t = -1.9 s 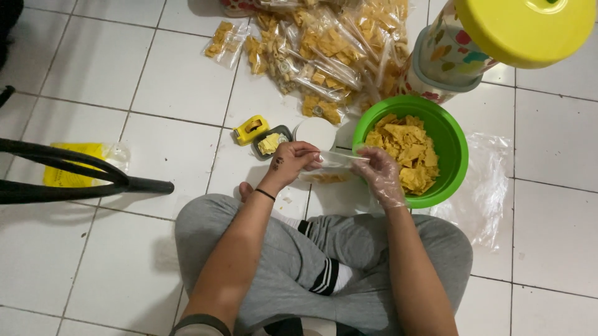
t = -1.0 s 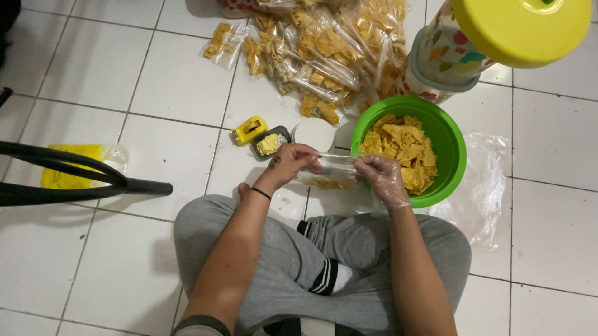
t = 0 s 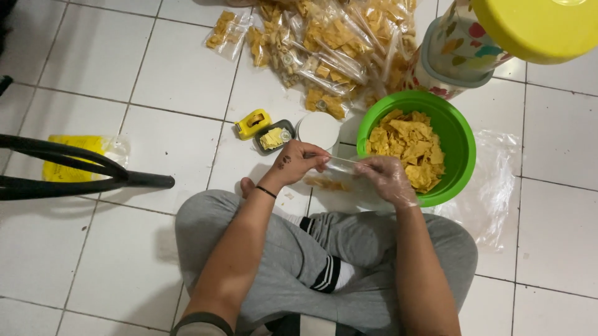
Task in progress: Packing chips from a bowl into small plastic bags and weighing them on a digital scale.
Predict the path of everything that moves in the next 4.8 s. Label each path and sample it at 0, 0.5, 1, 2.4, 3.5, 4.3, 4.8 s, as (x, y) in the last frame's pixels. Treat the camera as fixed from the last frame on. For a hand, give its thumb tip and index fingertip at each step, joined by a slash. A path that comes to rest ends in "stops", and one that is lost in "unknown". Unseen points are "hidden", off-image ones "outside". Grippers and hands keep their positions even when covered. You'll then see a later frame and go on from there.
left hand: (324, 161)/(328, 157) (316, 150)/(322, 144) (319, 155)/(322, 149) (310, 151)/(321, 147) (313, 151)/(321, 147) (317, 166)/(322, 162) (321, 180)/(324, 175)
right hand: (358, 168)/(356, 167) (368, 162)/(369, 154) (361, 164)/(365, 156) (364, 166)/(364, 157) (363, 161)/(364, 156) (344, 177)/(345, 172) (335, 189)/(335, 185)

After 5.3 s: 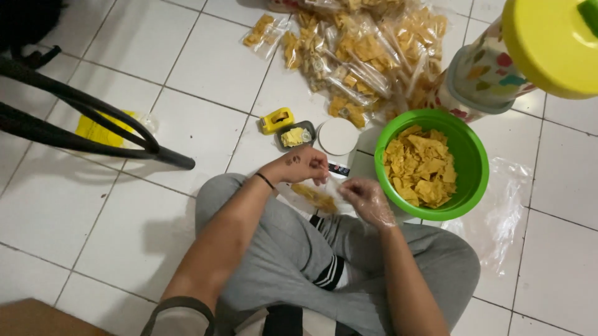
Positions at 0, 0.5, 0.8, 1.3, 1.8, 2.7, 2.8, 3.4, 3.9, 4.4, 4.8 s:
small clear plastic bag of chips: (316, 194) (338, 178) (341, 171) (342, 167) (341, 176) (341, 176) (339, 176) (330, 177) (327, 184) (328, 193) (330, 177)
left hand: (325, 176)/(327, 177) (328, 155)/(333, 149) (326, 154)/(330, 150) (330, 156)/(331, 147) (324, 154)/(331, 150) (322, 154)/(328, 148) (320, 153)/(326, 149) (321, 158)/(324, 150) (321, 171)/(322, 172) (325, 181)/(325, 182) (265, 121)/(266, 120)
right hand: (341, 194)/(340, 190) (371, 170)/(375, 167) (376, 174)/(374, 165) (368, 170)/(373, 165) (371, 173)/(369, 169) (369, 169)/(366, 168) (369, 172)/(364, 168) (350, 184)/(351, 177) (345, 187)/(346, 184) (341, 191)/(340, 185) (344, 177)/(343, 166)

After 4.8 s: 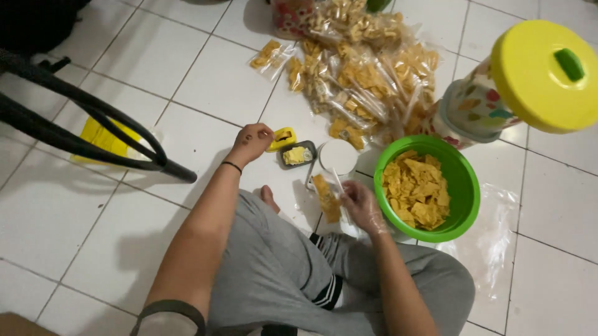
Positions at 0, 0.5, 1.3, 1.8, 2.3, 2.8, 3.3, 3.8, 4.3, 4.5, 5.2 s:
small clear plastic bag of chips: (329, 196) (317, 126) (303, 125) (304, 125) (303, 126) (310, 125) (308, 127) (311, 125) (314, 132) (317, 125) (351, 202)
left hand: (271, 138)/(272, 136) (271, 139)/(268, 132) (273, 136)/(274, 141) (277, 135)/(275, 140) (271, 131)/(270, 138) (270, 131)/(269, 137) (263, 135)/(264, 142) (262, 137)/(263, 139) (260, 132)/(261, 134) (268, 123)/(270, 125) (343, 178)/(347, 177)
right hand: (342, 198)/(342, 187) (315, 135)/(316, 136) (282, 136)/(298, 136) (286, 136)/(295, 136) (279, 137)/(293, 139) (279, 137)/(293, 139) (278, 134)/(296, 138) (278, 137)/(297, 139) (306, 135)/(309, 130) (319, 128)/(317, 125) (368, 200)/(367, 195)

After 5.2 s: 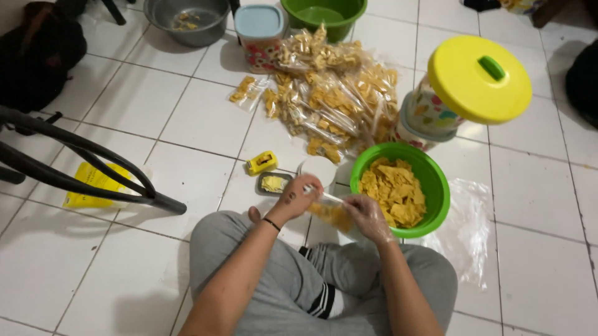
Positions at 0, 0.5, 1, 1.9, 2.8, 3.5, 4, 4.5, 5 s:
small clear plastic bag of chips: (330, 211) (333, 200) (331, 201) (333, 210) (328, 220) (316, 220) (361, 81) (337, 80) hidden
left hand: (318, 190)/(322, 188) (325, 192)/(326, 187) (328, 199)/(317, 178) (329, 200)/(310, 174) (327, 204)/(329, 208) (311, 202)/(310, 209) (301, 161)/(298, 147) (307, 155)/(308, 149) (315, 175)/(313, 174)
right hand: (345, 208)/(344, 204) (344, 196)/(345, 195) (341, 202)/(341, 198) (347, 209)/(347, 205) (331, 214)/(332, 208) (326, 218)/(326, 215) (384, 72)/(381, 87) (336, 92)/(340, 88) (368, 152)/(366, 147)

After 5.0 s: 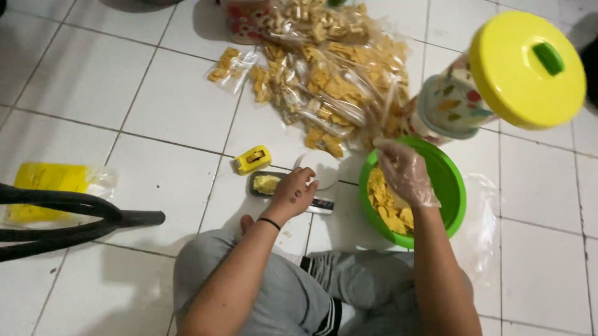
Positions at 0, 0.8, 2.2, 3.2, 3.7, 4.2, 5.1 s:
empty clear plastic bag: hidden (463, 207) (449, 217) (468, 243) (490, 231) (423, 231) (391, 255)
left hand: (315, 182)/(311, 177) (436, 225)/(432, 216) (453, 228)/(446, 220) (462, 230)/(458, 231) (458, 225)/(444, 206) (402, 213)/(397, 211) (362, 241)/(360, 244)
right hand: (381, 156)/(377, 149) (426, 236)/(442, 214) (444, 220)/(440, 217) (484, 229)/(480, 229) (553, 235)/(546, 234) (542, 224)/(543, 218) (410, 241)/(398, 226)

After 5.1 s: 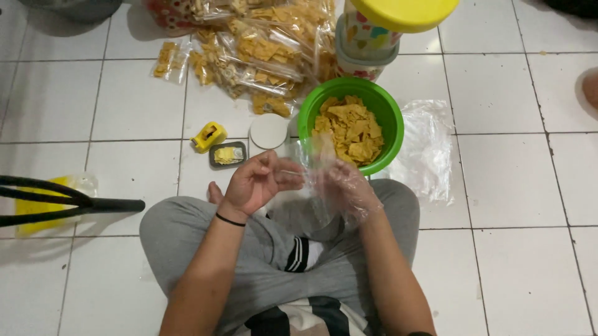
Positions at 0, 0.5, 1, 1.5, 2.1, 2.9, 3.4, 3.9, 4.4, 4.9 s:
empty clear plastic bag: (308, 182) (282, 159) (276, 178) (288, 166) (299, 165) (283, 155) (291, 156) (292, 165) (294, 159) (296, 154)
left hand: (266, 168)/(265, 171) (241, 157)/(242, 157) (256, 170)/(240, 158) (284, 163)/(277, 161) (267, 161)/(265, 157) (251, 147)/(263, 154) (258, 153)/(264, 165) (253, 152)/(263, 156) (253, 158)/(256, 151) (276, 162)/(267, 155)
right hand: (327, 167)/(323, 160) (311, 156)/(320, 165) (290, 167)/(294, 170) (286, 175)/(292, 177) (326, 159)/(337, 164) (322, 153)/(326, 157) (325, 151)/(335, 157) (315, 159)/(323, 166) (328, 153)/(334, 157) (314, 158)/(318, 156)

